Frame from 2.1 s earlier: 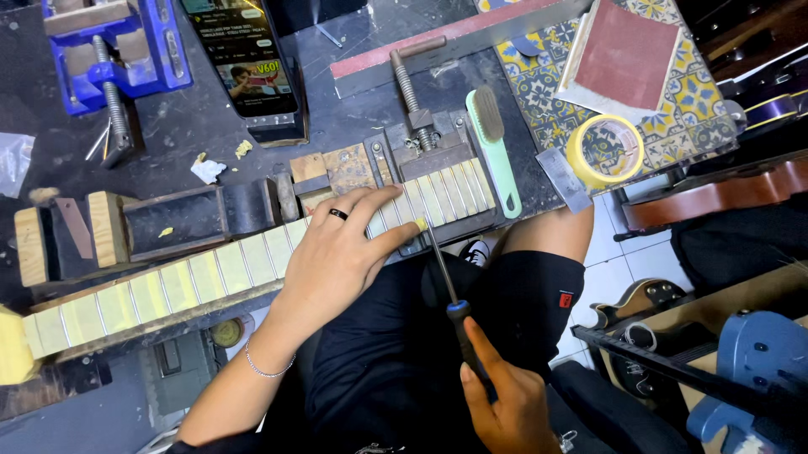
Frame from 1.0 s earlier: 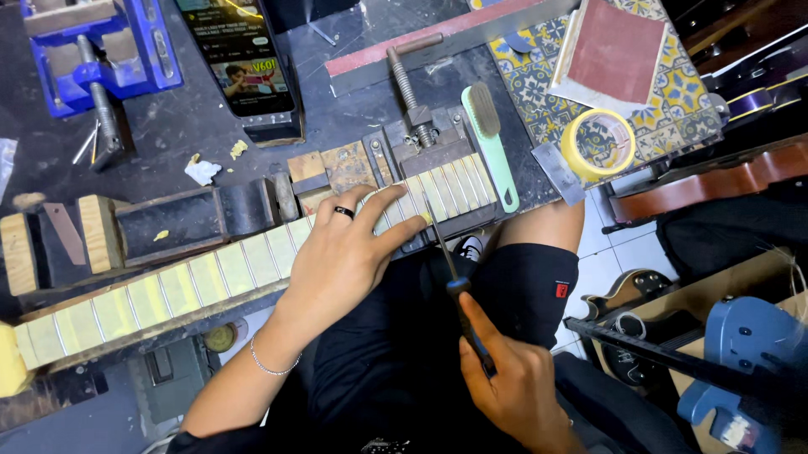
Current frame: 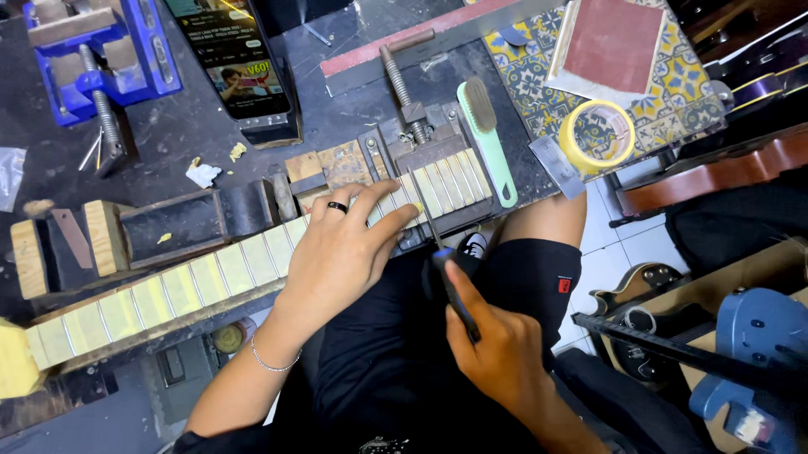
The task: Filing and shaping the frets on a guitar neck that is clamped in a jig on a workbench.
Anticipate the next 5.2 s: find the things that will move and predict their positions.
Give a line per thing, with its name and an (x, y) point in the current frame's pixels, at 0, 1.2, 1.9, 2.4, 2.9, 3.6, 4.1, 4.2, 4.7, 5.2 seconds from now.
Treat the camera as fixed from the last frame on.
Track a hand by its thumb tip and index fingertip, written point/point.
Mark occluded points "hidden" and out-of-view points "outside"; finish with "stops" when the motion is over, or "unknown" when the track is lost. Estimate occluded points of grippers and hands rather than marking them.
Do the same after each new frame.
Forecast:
fret file with black and blue handle: (443, 257) (447, 264) (448, 272) (438, 249) (444, 263) (441, 254) (471, 249) (482, 266) (453, 267) (463, 275)
left hand: (397, 232)/(409, 212) (401, 234)/(405, 196) (401, 235)/(406, 207) (402, 236)/(406, 204) (398, 235)/(408, 215) (393, 234)/(415, 222) (394, 239)/(405, 202) (396, 237)/(403, 202) (396, 235)/(407, 209) (389, 236)/(406, 193)
right hand: (454, 309)/(453, 267) (459, 321)/(457, 272) (459, 330)/(454, 283) (447, 309)/(437, 257) (455, 327)/(445, 275) (450, 310)/(438, 265) (469, 306)/(462, 250) (484, 325)/(499, 278) (461, 318)/(467, 276) (475, 339)/(479, 278)

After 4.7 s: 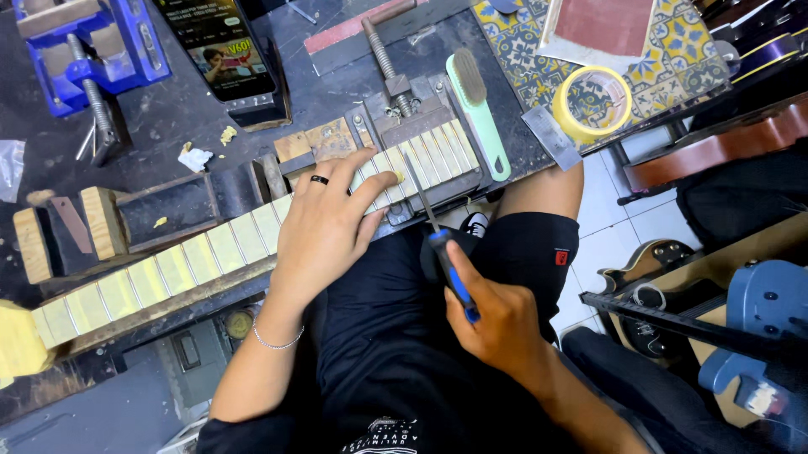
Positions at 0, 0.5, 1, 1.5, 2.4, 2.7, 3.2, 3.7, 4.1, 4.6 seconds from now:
fret file with black and blue handle: (439, 238) (450, 245) (433, 210) (449, 234) (429, 210) (429, 205) (438, 227) (450, 250) (449, 246) (453, 261)
left hand: (380, 208)/(389, 180) (374, 210)/(387, 164) stops
right hand: (450, 289)/(453, 246) (463, 309)/(465, 247) (449, 273)/(449, 211) (466, 297)/(467, 234) (447, 272)/(443, 209) (446, 268)/(444, 204) (456, 292)/(456, 227) (462, 315)/(466, 251) (463, 310)/(465, 249) (465, 323)/(470, 263)

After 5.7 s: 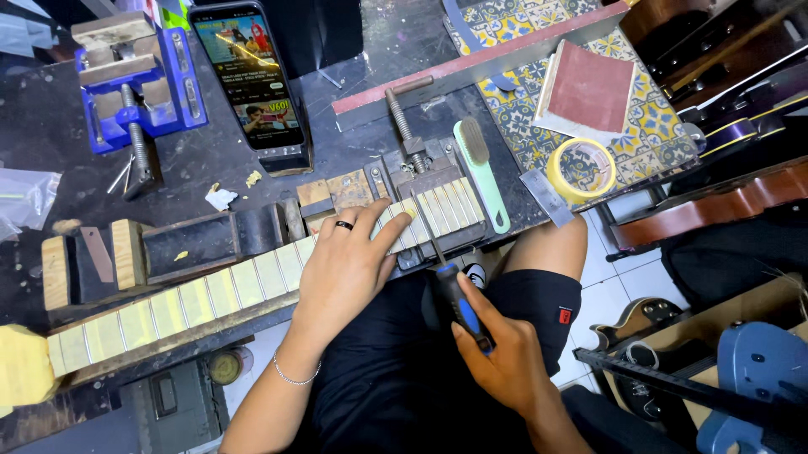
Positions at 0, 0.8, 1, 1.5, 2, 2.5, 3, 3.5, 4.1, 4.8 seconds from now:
fret file with black and blue handle: (447, 272) (450, 284) (453, 282) (459, 302) (462, 285) (450, 287) (436, 262) (450, 294) (518, 250) (465, 308)
right hand: (457, 329)/(462, 277) (458, 342)/(464, 285) (464, 342)/(469, 282) (465, 360)/(474, 304) (471, 341)/(478, 289) (460, 347)/(465, 292) (443, 317)/(444, 265) (459, 351)/(463, 300) (519, 299)/(530, 258) (496, 356)/(476, 308)

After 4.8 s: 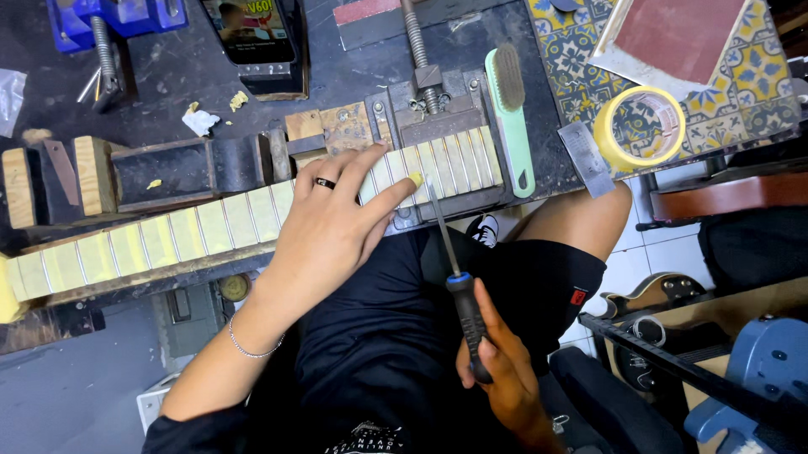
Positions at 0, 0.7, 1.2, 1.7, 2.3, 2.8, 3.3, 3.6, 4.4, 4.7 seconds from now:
fret file with black and blue handle: (460, 282) (454, 274) (458, 276) (460, 276) (458, 274) (458, 273) (462, 271) (447, 244) (458, 271) (451, 243)
right hand: (485, 343)/(473, 282) (469, 337)/(469, 280) (475, 337)/(472, 280) (478, 336)/(473, 280) (473, 337)/(473, 278) (474, 337)/(471, 279) (481, 334)/(476, 276) (462, 310)/(464, 250) (476, 333)/(474, 275) (467, 305)/(465, 245)

